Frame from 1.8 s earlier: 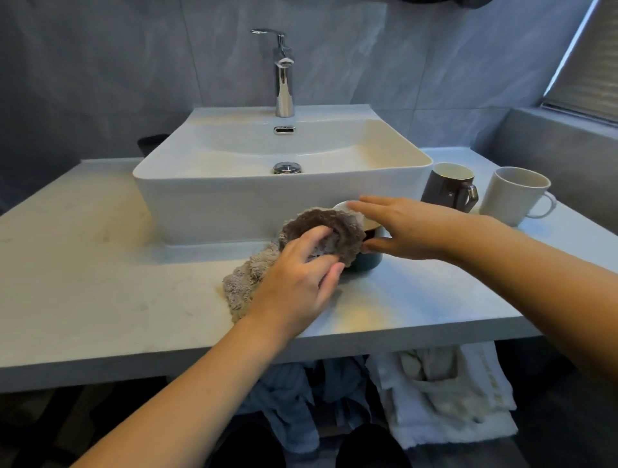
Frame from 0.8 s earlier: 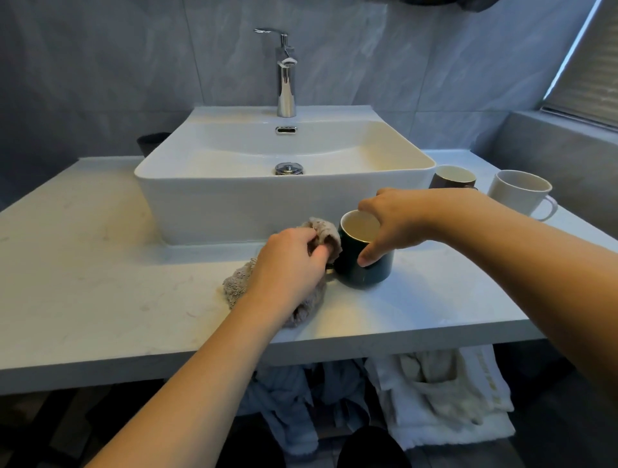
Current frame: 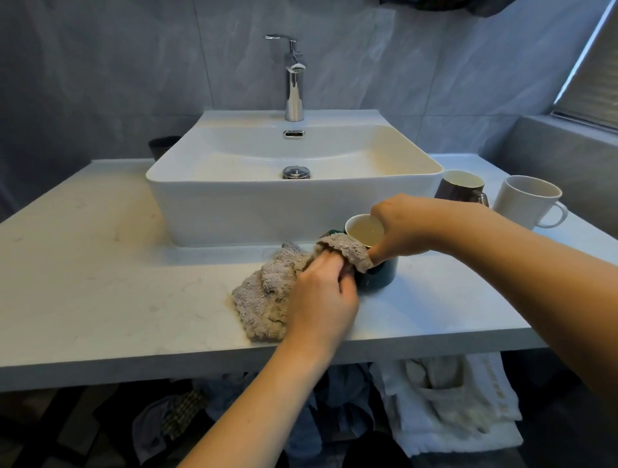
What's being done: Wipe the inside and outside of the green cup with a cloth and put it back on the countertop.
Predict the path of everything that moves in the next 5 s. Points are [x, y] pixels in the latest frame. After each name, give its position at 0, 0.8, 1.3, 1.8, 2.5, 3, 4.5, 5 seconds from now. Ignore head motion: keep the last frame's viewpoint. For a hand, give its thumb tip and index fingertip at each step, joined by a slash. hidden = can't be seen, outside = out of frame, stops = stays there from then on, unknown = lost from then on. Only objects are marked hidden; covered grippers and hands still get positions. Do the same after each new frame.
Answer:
dark green mug: [371, 252] [367, 250] [365, 250] [356, 247] [359, 246] [360, 247] [368, 242] [385, 249]
gray fluffy cloth: [282, 286] [269, 287] [275, 290] [276, 291] [281, 289] [283, 289] [286, 287] [287, 282]
left hand: [342, 268]/[347, 277] [321, 260]/[332, 274] [338, 280]/[340, 263] [340, 279]/[343, 285] [347, 271]/[349, 268] [360, 285]/[361, 284] [352, 243]/[355, 246] [363, 238]/[366, 233]
right hand: [353, 268]/[383, 239] [352, 262]/[376, 221] [373, 254]/[367, 227] [362, 251]/[387, 247] [385, 233]/[379, 222] [386, 218]/[376, 223] [383, 242]/[389, 250] [393, 235]/[387, 257]

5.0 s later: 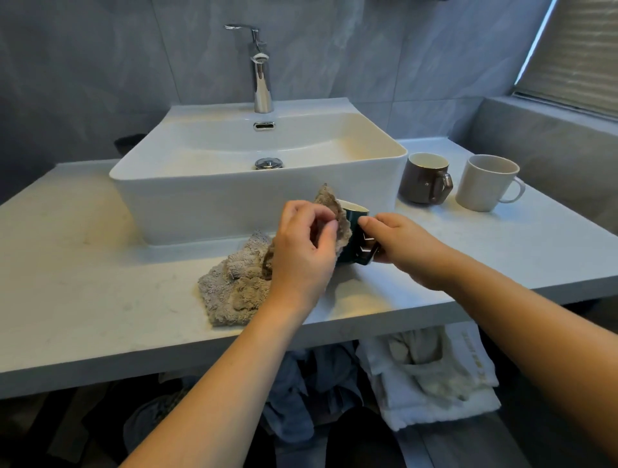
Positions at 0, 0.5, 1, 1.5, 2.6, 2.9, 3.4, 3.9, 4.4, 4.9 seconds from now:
dark green mug: [353, 232] [336, 208] [343, 187] [336, 175] [318, 189] [328, 189] [322, 184] [352, 192] [350, 228] [321, 258]
gray fluffy cloth: [259, 270] [257, 267] [249, 267] [315, 252] [310, 281] [322, 283] [302, 286] [274, 291] [286, 302] [265, 302]
left hand: [330, 222]/[332, 218] [286, 193]/[289, 198] [311, 204]/[307, 186] [293, 156]/[316, 162] [282, 189]/[307, 194] [296, 201]/[325, 211] [276, 179]/[285, 164] [235, 198]/[254, 180] [288, 267]/[290, 259] [253, 249]/[269, 239]
right hand: [360, 217]/[356, 240] [370, 205]/[362, 223] [372, 191]/[346, 202] [363, 178]/[344, 189] [352, 193]/[342, 217] [361, 192]/[349, 212] [355, 187]/[343, 208] [376, 203]/[366, 215] [373, 246]/[376, 237] [353, 279]/[379, 295]

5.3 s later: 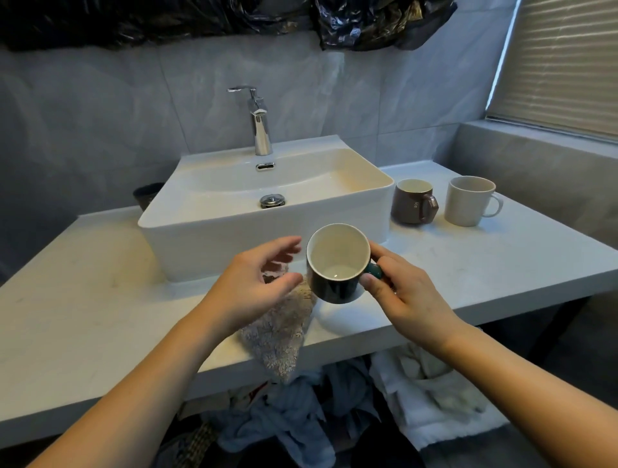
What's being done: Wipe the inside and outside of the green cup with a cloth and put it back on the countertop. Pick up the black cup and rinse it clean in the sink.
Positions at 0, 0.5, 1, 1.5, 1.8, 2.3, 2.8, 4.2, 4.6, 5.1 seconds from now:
dark green mug: [338, 262] [437, 236] [474, 220] [470, 225] stops
black mug: [148, 196] [148, 196] [148, 196] [148, 196] [148, 196] [148, 196] [148, 196] [112, 178] [127, 135] [257, 137]
left hand: [300, 275]/[304, 240] [427, 241]/[436, 213] [478, 222]/[476, 205] [476, 221]/[470, 208] [469, 218]/[464, 206] [370, 185]/[369, 173] [85, 190]/[85, 175] [106, 183]/[98, 166] [123, 145]/[99, 119] [256, 151]/[238, 120]
right hand: [363, 275]/[372, 285] [466, 238]/[456, 230] [498, 218]/[490, 220] [495, 219]/[488, 227] [493, 218]/[496, 234] [415, 186]/[420, 163] [162, 183]/[161, 153] [128, 166]/[120, 165] [141, 115]/[139, 101] [276, 131]/[268, 124]

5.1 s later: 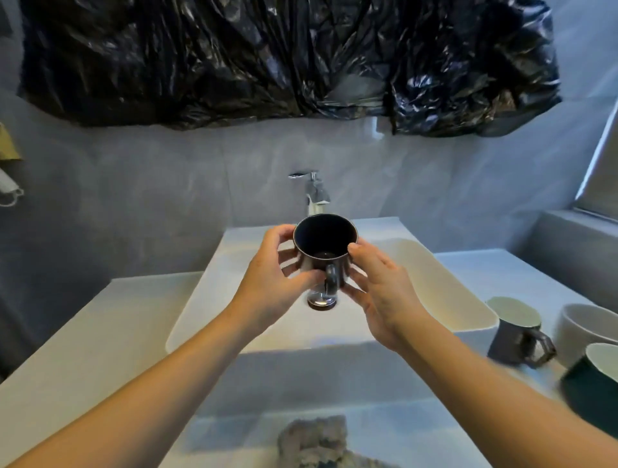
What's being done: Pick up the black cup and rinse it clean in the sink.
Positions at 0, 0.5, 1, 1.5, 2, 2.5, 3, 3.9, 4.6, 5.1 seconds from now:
black mug: [324, 251] [338, 246] [322, 246] [320, 232] [319, 229] [324, 239] [328, 243] [327, 259] [330, 266] [331, 266]
left hand: [325, 272]/[306, 231] [343, 253]/[324, 229] [284, 199]/[298, 182] [281, 193]/[300, 176] [290, 184]/[307, 167] [320, 246]/[312, 227] [327, 248]/[319, 229] [331, 274]/[319, 241] [330, 290]/[333, 247] [336, 286]/[329, 245]
right hand: [350, 248]/[340, 238] [358, 240]/[353, 231] [339, 239]/[337, 230] [338, 226]/[334, 214] [337, 223]/[334, 211] [343, 228]/[338, 219] [346, 231]/[341, 230] [347, 257]/[332, 247] [351, 281]/[340, 280] [348, 262]/[336, 268]

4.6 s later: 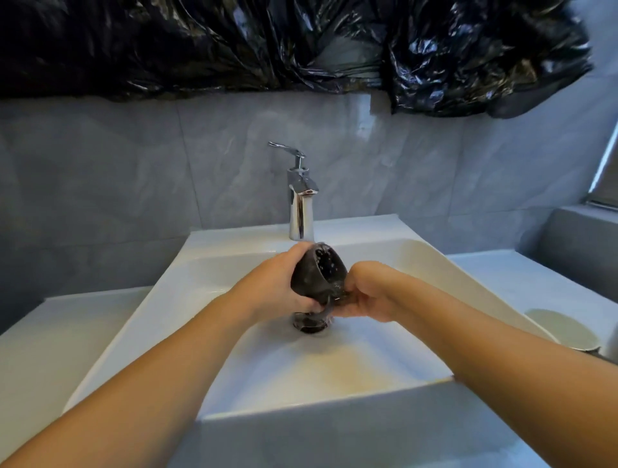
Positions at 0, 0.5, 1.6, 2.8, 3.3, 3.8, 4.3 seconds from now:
black mug: [319, 275] [321, 274] [317, 252] [325, 270] [329, 270] [319, 274] [318, 279]
left hand: [319, 307]/[322, 250] [328, 302]/[318, 247] [312, 278]/[299, 235] [316, 255]/[303, 257] [324, 267]/[314, 257] [333, 263]/[311, 249] [326, 261]/[311, 258]
right hand: [347, 294]/[333, 292] [342, 269]/[326, 277] [343, 252]/[326, 251] [346, 262]/[342, 260] [343, 247]/[345, 256] [348, 284]/[341, 282] [351, 291]/[342, 292]

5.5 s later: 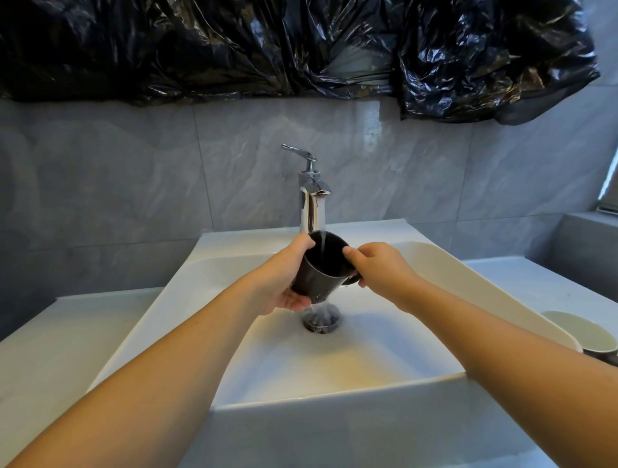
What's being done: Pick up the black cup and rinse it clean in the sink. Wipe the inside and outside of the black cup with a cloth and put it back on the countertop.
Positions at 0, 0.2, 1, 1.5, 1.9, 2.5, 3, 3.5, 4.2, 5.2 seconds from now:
black mug: [323, 267] [319, 268] [325, 275] [325, 282] [330, 286] [339, 293] [327, 287] [336, 279] [340, 277] [371, 313]
chrome faucet lever: [298, 151] [298, 151] [298, 151] [298, 151] [298, 151] [298, 151] [298, 151] [298, 151] [309, 159] [300, 163]
left hand: [313, 241]/[319, 263] [305, 240]/[316, 266] [310, 257]/[319, 272] [303, 250]/[318, 283] [338, 261]/[327, 273] [333, 247]/[328, 291] [307, 243]/[320, 284] [291, 236]/[293, 245] [288, 178]/[290, 163] [386, 465]/[399, 454]
right hand: [347, 244]/[349, 269] [351, 249]/[344, 266] [343, 250]/[334, 270] [348, 238]/[334, 259] [348, 234]/[339, 261] [358, 255]/[356, 285] [342, 262]/[341, 284] [351, 242]/[355, 261] [352, 238]/[366, 252] [399, 262]/[408, 295]

